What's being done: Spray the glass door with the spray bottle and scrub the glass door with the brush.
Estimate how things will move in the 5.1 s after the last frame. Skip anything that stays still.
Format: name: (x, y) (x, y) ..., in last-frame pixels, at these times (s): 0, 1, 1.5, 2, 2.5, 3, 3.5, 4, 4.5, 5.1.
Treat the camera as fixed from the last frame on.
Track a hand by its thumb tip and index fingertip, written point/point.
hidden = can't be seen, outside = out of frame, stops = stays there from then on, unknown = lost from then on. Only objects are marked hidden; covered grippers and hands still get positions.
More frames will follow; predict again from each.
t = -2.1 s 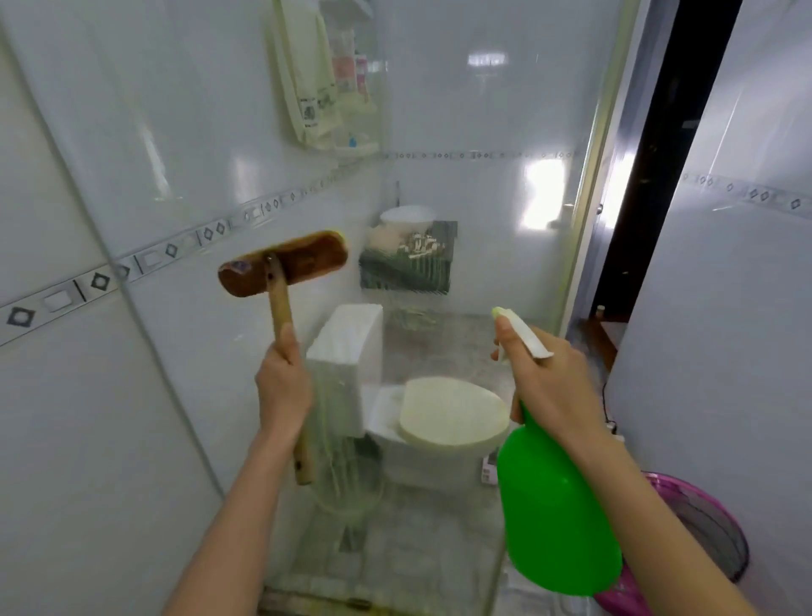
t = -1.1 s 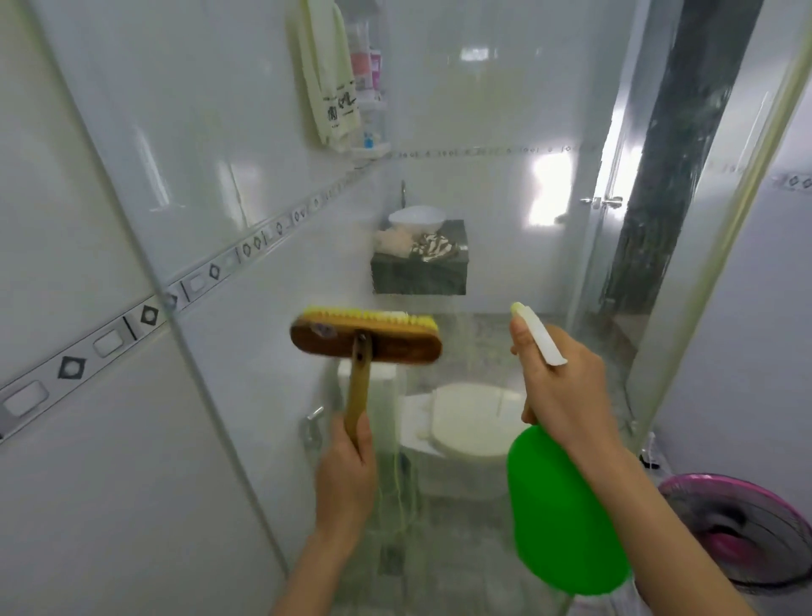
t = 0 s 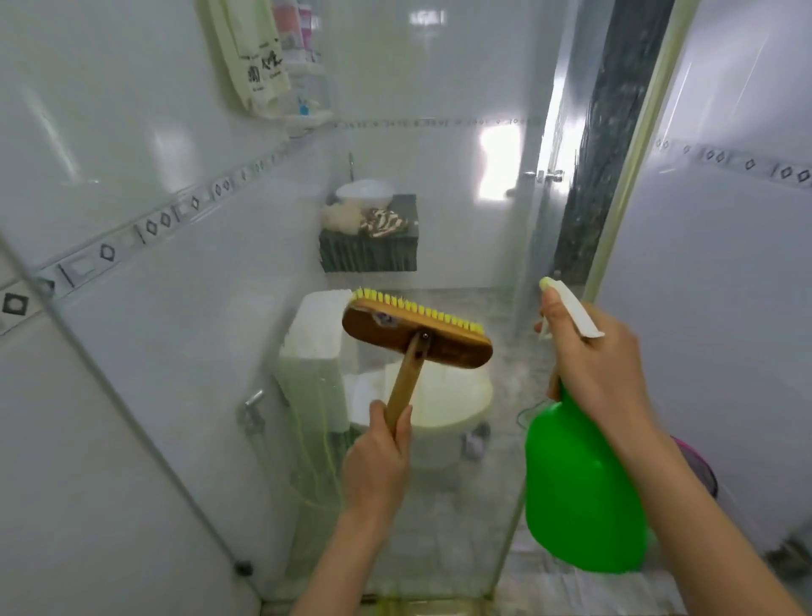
wooden scrub brush with yellow bristles: (414, 356) (454, 340) (491, 371) (376, 336) (257, 371) (226, 402) (269, 470) (288, 459) (277, 445) (301, 501)
green spray bottle with white nozzle: (581, 457) (659, 445) (664, 449) (635, 486) (483, 483) (418, 529) (407, 588) (428, 583) (446, 583) (458, 599)
left hand: (409, 411)/(395, 412) (460, 393)/(439, 401) (492, 424)/(461, 424) (385, 385)/(384, 398) (269, 409)/(285, 418) (245, 429)/(252, 437) (278, 482)/(285, 484) (296, 476)/(300, 472) (288, 461)/(292, 452) (306, 520)/(309, 517)
right hand: (554, 285)/(542, 332) (614, 283)/(596, 326) (633, 282)/(604, 319) (569, 322)/(555, 367) (423, 342)/(425, 381) (383, 458)/(391, 466) (371, 534)/(380, 541) (393, 526)/(396, 522) (416, 528)/(415, 516) (429, 543)/(424, 533)

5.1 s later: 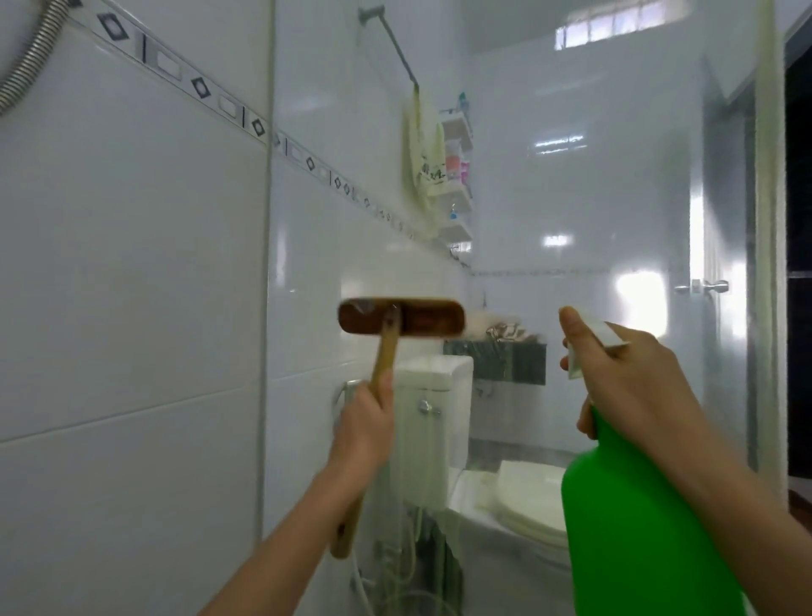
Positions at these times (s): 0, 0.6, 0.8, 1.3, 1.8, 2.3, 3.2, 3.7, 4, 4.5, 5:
wooden scrub brush with yellow bristles: (387, 349) (486, 335) (457, 208) (546, 169) (592, 237) (609, 315) (373, 364) (293, 333) (293, 368) (364, 357) (368, 371)
green spray bottle with white nozzle: (638, 502) (658, 508) (679, 495) (767, 539) outside outside (588, 598) outside outside outside outside
left hand: (386, 370)/(387, 402) (486, 368)/(480, 396) (466, 221)/(464, 257) (555, 179)/(538, 225) (597, 270)/(581, 299) (596, 362)/(580, 384) (377, 391)/(384, 413) (299, 338)/(304, 377) (299, 376)/(305, 415) (363, 382)/(366, 401) (368, 399)/(374, 419)
right hand: (567, 304)/(558, 356) (605, 318)/(591, 361) (636, 305)/(616, 349) (715, 321)/(690, 382) (790, 349)/(759, 410) (726, 365)/(704, 416) (534, 382)/(529, 419) (471, 444)/(482, 494) (447, 454)/(464, 508) (483, 441)/(495, 486) (498, 442)/(502, 481)

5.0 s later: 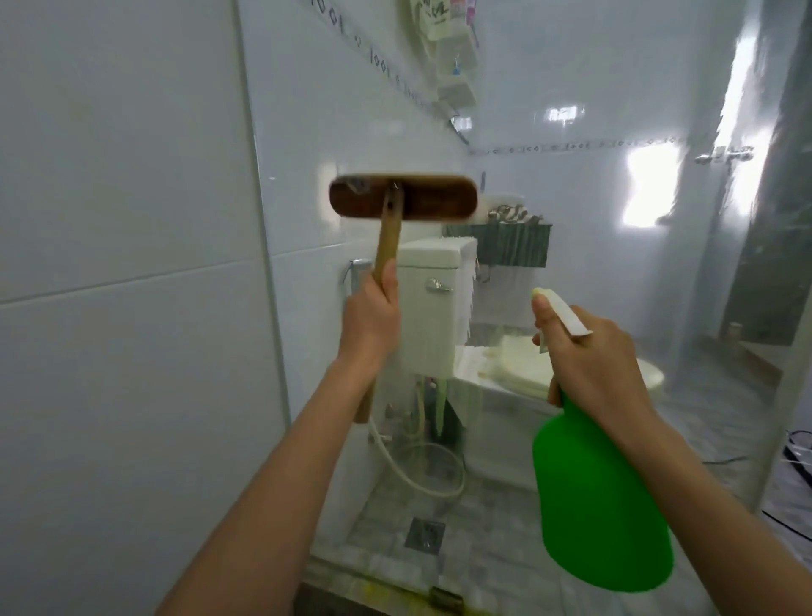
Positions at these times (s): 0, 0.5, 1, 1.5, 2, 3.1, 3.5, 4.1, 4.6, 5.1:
wooden scrub brush with yellow bristles: (390, 231) (335, 233) (295, 256) (348, 245) (397, 193) (591, 313) (749, 219) (601, 441) (547, 419) (479, 448)
green spray bottle with white nozzle: (594, 470) (596, 476) (587, 476) (592, 475) (632, 457) outside outside outside outside outside
left hand: (392, 261)/(397, 285) (343, 256)/(350, 282) (303, 274)/(313, 305) (359, 265)/(366, 291) (407, 221)/(408, 251) (601, 364)/(583, 379) (747, 275)/(699, 291) (599, 499)/(582, 498) (553, 468)/(544, 471) (484, 481)/(490, 496)
right hand: (544, 293)/(540, 335) (547, 288)/(543, 334) (540, 286)/(534, 328) (547, 289)/(541, 338) (599, 269)/(586, 319) outside/(767, 346) outside (782, 535)/(741, 565) (717, 527)/(699, 566) (646, 517)/(648, 566)

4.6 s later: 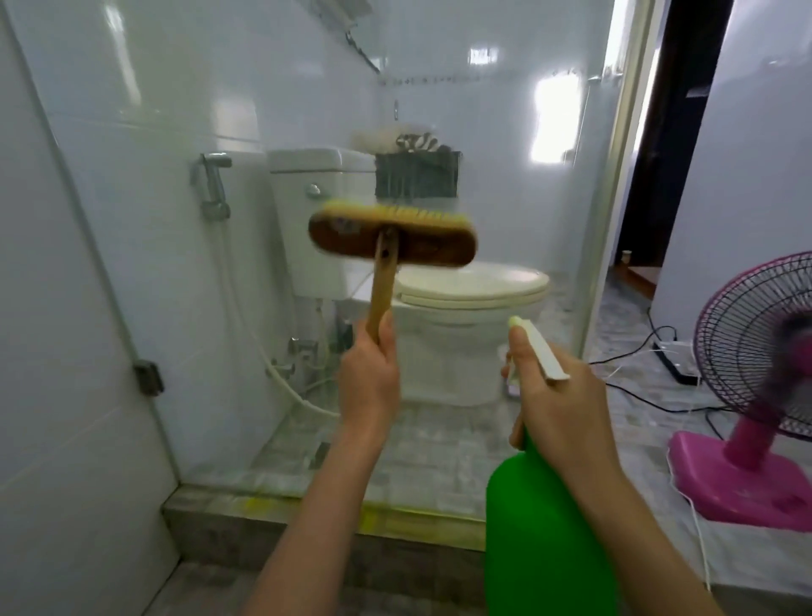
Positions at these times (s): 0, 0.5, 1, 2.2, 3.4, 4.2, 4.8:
wooden scrub brush with yellow bristles: (384, 269) (312, 308) (448, 268) (302, 277) (256, 371) (193, 391) (247, 449)
green spray bottle with white nozzle: (546, 511) (507, 516) (542, 515) (469, 469) (339, 454) (317, 475) (322, 486)
left hand: (386, 314)/(389, 329) (315, 338)/(331, 360) (441, 318)/(434, 333) (313, 314)/(329, 333) (255, 409)/(267, 423) (207, 418)/(229, 446) (256, 473)/(274, 504)
right hand: (519, 326)/(511, 376) (464, 337)/(469, 387) (520, 326)/(506, 372) (438, 289)/(428, 336) (309, 310)/(317, 357) (287, 323)/(298, 371) (289, 340)/(305, 388)

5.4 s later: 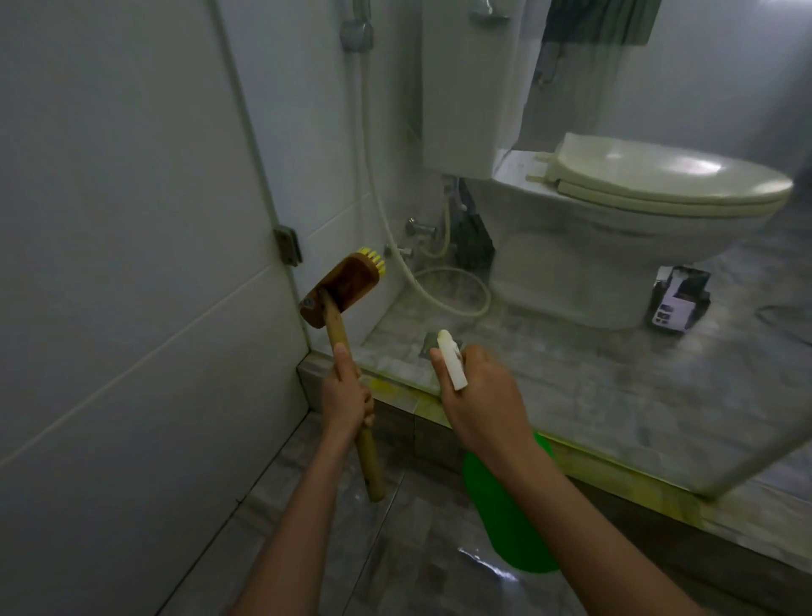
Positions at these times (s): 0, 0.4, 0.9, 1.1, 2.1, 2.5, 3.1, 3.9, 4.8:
wooden scrub brush with yellow bristles: (335, 323) (403, 347) (409, 340) (413, 344) (335, 257) (390, 377) (380, 329) (418, 326) (529, 281)
green spray bottle with white nozzle: (507, 480) (519, 475) (535, 480) (540, 479) (552, 485) (536, 482) (538, 476) (578, 489) (787, 523)
left hand: (342, 342)/(359, 376) (413, 384)/(432, 403) (423, 375)/(443, 393) (425, 373)/(442, 402) (347, 285)/(364, 321) (393, 402)/(405, 432) (387, 370)/(398, 396) (423, 366)/(433, 389) (531, 330)/(516, 347)
right hand: (434, 352)/(456, 372) (457, 330)/(471, 362) (475, 323)/(488, 360) (483, 321)/(495, 362) (495, 324)/(504, 367) (485, 328)/(497, 370) (492, 325)/(507, 371) (529, 324)/(539, 371) (765, 271)/(716, 329)

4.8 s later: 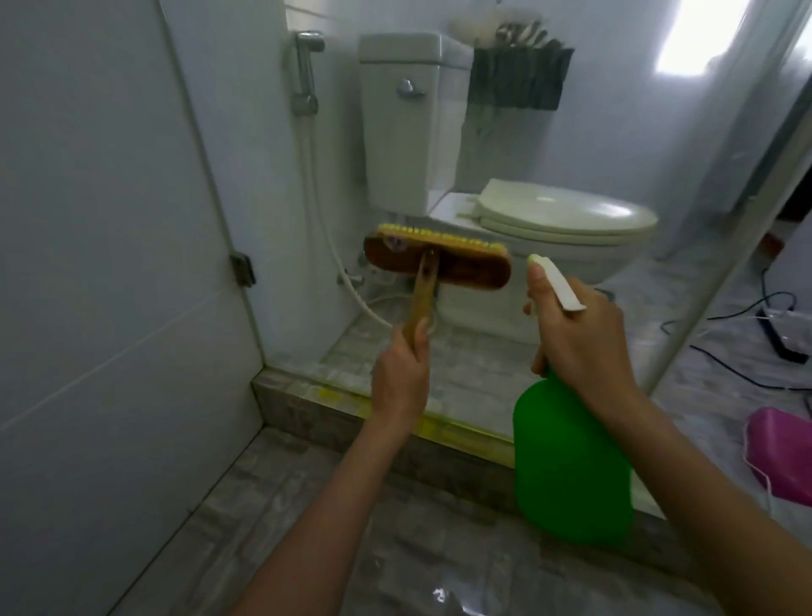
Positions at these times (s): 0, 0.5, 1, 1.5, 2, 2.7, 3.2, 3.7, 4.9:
wooden scrub brush with yellow bristles: (424, 286) (498, 310) (577, 324) (580, 382) (543, 405) (486, 467) (410, 443) (377, 440) (463, 460)
green spray bottle with white nozzle: (570, 432) (650, 494) (699, 537) (703, 595) (652, 585) outside outside (569, 605) outside
left hand: (423, 321)/(420, 339) (498, 352)/(484, 359) (578, 373)/(543, 368) (578, 426)/(546, 417) (547, 450)/(522, 445) (485, 493)/(471, 511) (407, 463)/(406, 497) (376, 459)/(378, 498) (466, 485)/(455, 504)
right hand: (539, 265)/(533, 310) (635, 313)/(614, 361) (686, 357)/(658, 395) (700, 419)/(669, 448) (656, 429)/(642, 468) (576, 452)/(571, 492) (550, 471)/(555, 515) (505, 466)/(522, 505) (569, 460)/(569, 504)

